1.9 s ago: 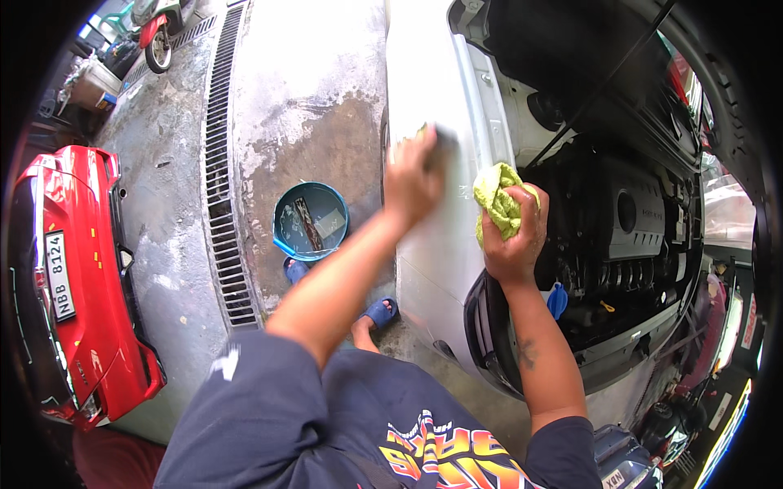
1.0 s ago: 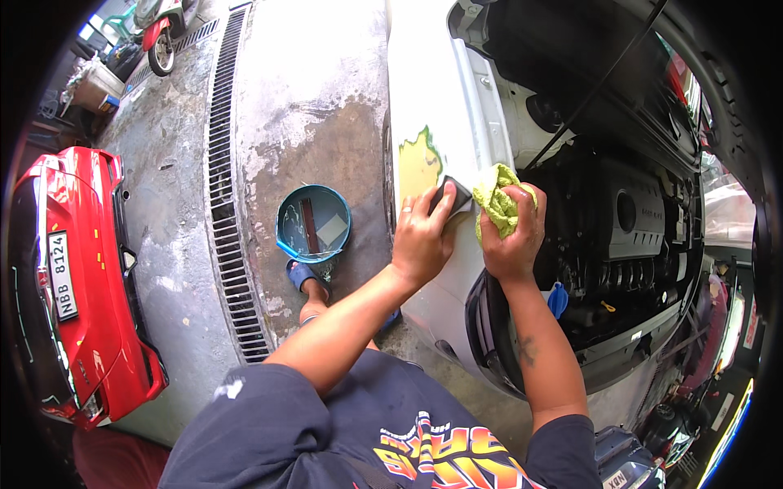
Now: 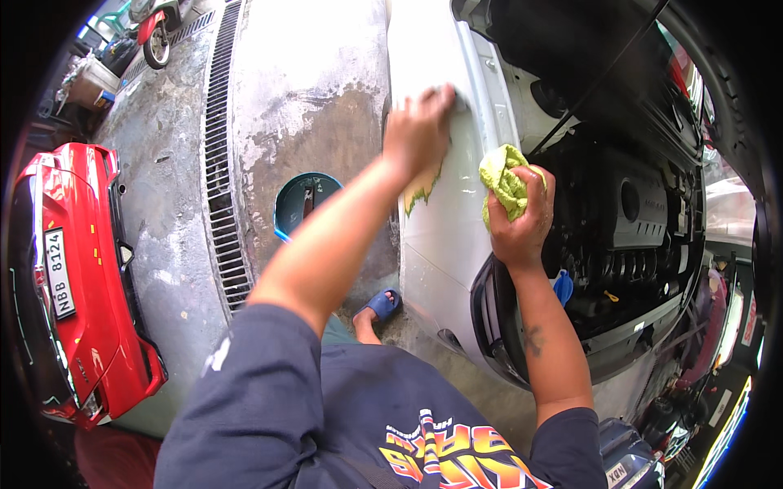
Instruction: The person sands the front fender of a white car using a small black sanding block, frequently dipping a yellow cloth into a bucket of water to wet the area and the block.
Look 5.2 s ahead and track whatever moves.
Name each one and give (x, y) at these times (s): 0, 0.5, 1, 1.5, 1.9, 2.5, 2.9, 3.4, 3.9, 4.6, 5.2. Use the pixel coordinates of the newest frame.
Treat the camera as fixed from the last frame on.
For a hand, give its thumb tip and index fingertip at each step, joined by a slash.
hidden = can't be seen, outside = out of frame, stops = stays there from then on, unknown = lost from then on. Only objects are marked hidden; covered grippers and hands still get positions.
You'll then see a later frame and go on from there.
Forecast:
small black sanding block: (449, 104) (452, 105) (449, 117) (459, 157) (458, 145) (456, 121) (452, 122) (425, 73) (429, 102) (427, 91) (462, 187)
left hand: (442, 121)/(453, 93) (442, 125)/(456, 96) (448, 145)/(456, 117) (451, 157)/(464, 136) (450, 154)/(460, 131) (450, 133)/(458, 111) (451, 133)/(453, 116) (441, 93)/(435, 82) (433, 109)/(428, 97) (434, 111)/(428, 98) (454, 182)/(457, 156)

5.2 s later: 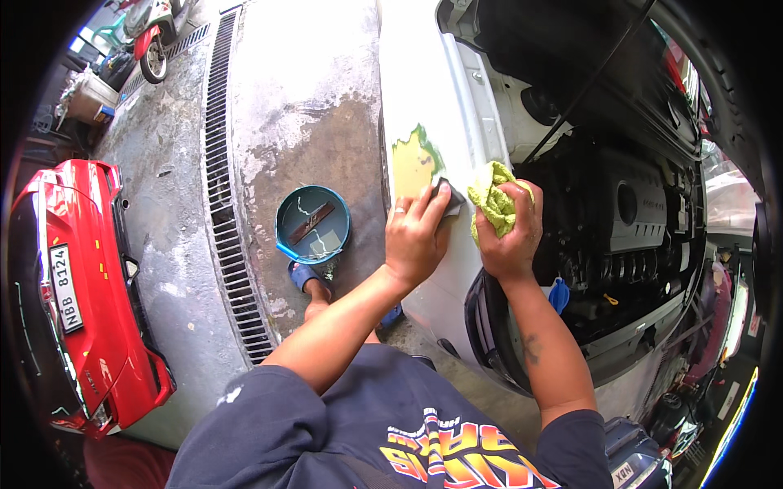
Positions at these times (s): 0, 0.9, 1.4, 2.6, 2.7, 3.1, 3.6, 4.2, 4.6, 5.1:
small black sanding block: (447, 198) (436, 183) (424, 109) (437, 139) (408, 63) (405, 88) (407, 132) (406, 70) (446, 156) (435, 121)
yellow cloth: (493, 198) (494, 199) (490, 194) (492, 196) (481, 189) (484, 194) (489, 198) (484, 194) (474, 130) (467, 202)
left hand: (438, 194)/(439, 167) (428, 184)/(430, 159) (422, 130)/(423, 107) (431, 151)/(436, 120) (416, 80)/(407, 63) (406, 94)/(400, 79) (412, 139)/(403, 121) (422, 83)/(410, 70) (447, 177)/(448, 144) (438, 130)/(433, 106)
right hand: (480, 208)/(499, 187) (480, 207)/(500, 188) (476, 207)/(496, 185) (479, 208)/(500, 188) (471, 203)/(491, 182) (473, 207)/(493, 187) (479, 209)/(498, 190) (476, 211)/(488, 181) (464, 137)/(479, 121) (457, 207)/(477, 190)

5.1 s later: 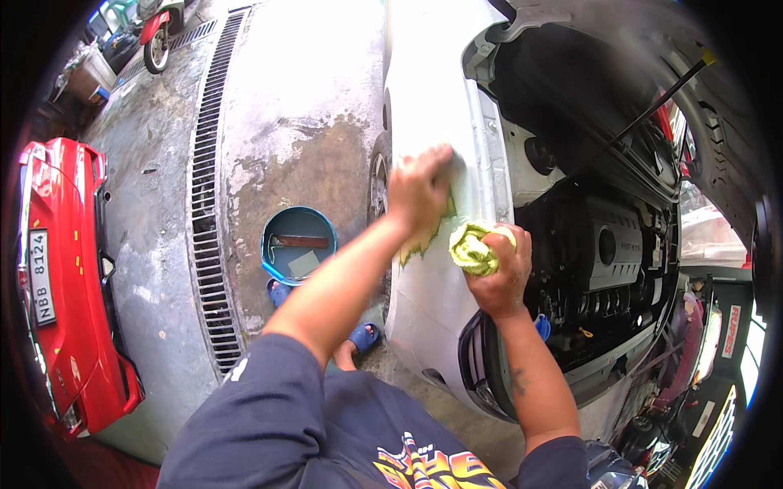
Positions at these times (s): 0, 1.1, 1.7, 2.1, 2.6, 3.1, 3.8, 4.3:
small black sanding block: (448, 165) (448, 199) (410, 126) (414, 146) (436, 208) (408, 136) (427, 169) (415, 118)
left hand: (450, 174)/(448, 151) (452, 208)/(447, 183) (420, 142)/(410, 128) (423, 152)/(412, 139) (438, 223)/(433, 197) (413, 138)/(404, 123) (430, 178)/(425, 156) (428, 126)/(414, 112)

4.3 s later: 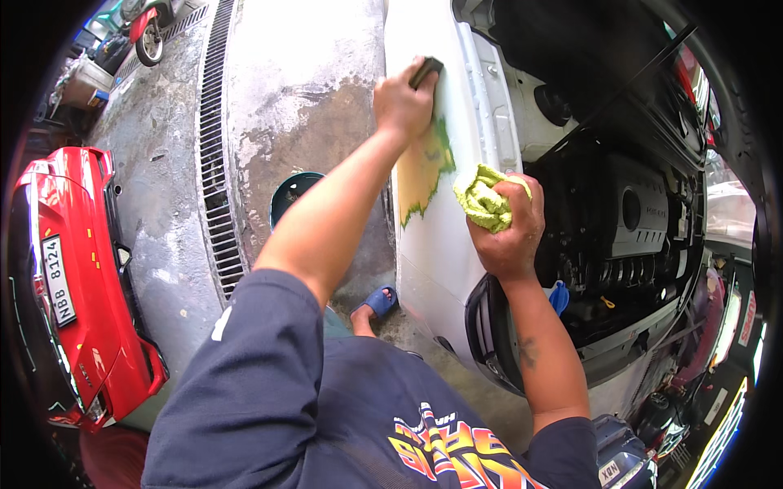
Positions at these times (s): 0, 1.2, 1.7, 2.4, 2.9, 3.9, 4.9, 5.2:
small black sanding block: (425, 72) (432, 57) (434, 60) (421, 216) (188, 179) (324, 116) (298, 115) (307, 106)
yellow cloth: (486, 198) (486, 195) (487, 196) (467, 191) (465, 59) (305, 117) (300, 77) (320, 75)
left hand: (438, 80)/(424, 67) (442, 68)/(433, 56) (441, 63)/(434, 57) (422, 228)/(420, 204) (190, 178)/(181, 162) (342, 89)/(345, 127) (306, 97)/(323, 115) (311, 98)/(326, 111)
right hand: (470, 204)/(496, 189) (471, 202)/(496, 187) (473, 203)/(497, 188) (477, 205)/(474, 183) (453, 58)/(450, 49) (296, 107)/(353, 121) (286, 115)/(311, 123) (294, 96)/(310, 112)

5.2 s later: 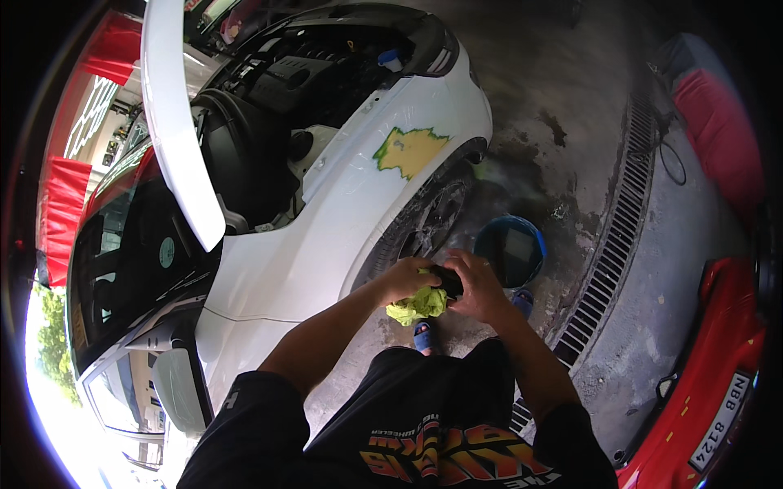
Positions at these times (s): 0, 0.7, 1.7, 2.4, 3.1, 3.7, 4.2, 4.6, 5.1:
small black sanding block: (445, 282) (517, 262) (466, 267) (368, 211) (372, 205) (427, 164) (399, 188) (393, 194) (362, 228)
yellow cloth: (416, 303) (489, 254) (415, 188) (370, 160) (366, 134) (383, 136) (377, 139) stops
left hand: (437, 285)/(436, 274) (492, 267)/(489, 246) (396, 166)/(411, 160) (362, 170)/(374, 139) (363, 145)/(369, 119) (375, 146)/(387, 119) (368, 149)/(381, 122) stops
right hand: (447, 301)/(447, 264) (511, 259)/(521, 262) (467, 253)/(467, 257) (360, 222)/(377, 208) (370, 214)/(382, 200) (421, 164)/(435, 158) (394, 194)/(410, 184) (388, 202)/(404, 194) (361, 232)/(372, 219)

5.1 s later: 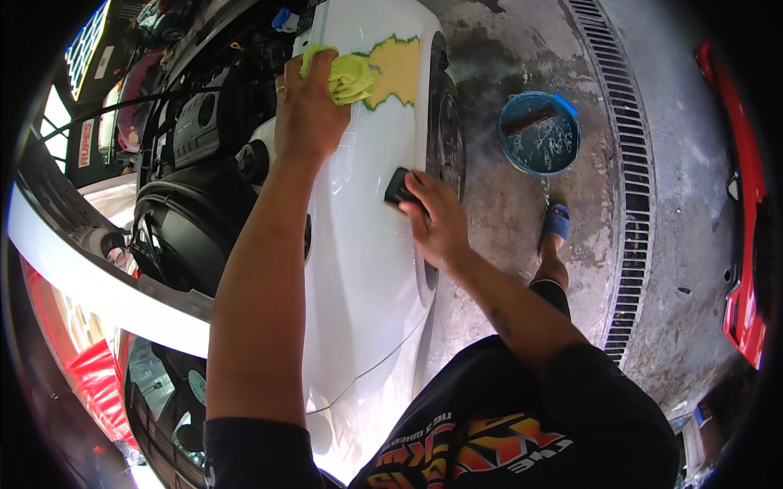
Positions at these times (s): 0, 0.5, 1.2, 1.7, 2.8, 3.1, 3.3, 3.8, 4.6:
small black sanding block: (403, 189) (407, 112) (402, 195) (412, 100) (401, 180) (403, 178) (422, 98) stops
yellow cloth: (344, 76) (348, 70) (344, 75) (348, 68) (351, 76) (350, 76) (362, 65) stops
left hand: (338, 95)/(332, 51) (343, 89)/(338, 45) (337, 95)/(332, 51) (343, 86)/(340, 44) (353, 98)/(340, 53) (346, 96)/(342, 55) (353, 83)/(352, 42) (350, 90)/(347, 48) (352, 91)/(347, 47)
right hand: (404, 195)/(407, 171) (409, 118)/(414, 95) (401, 209)/(405, 184) (418, 119)/(420, 91) (407, 191)/(405, 168) (408, 190)/(412, 168) (424, 109)/(428, 88) (419, 99)/(424, 83) (424, 100)/(425, 85)

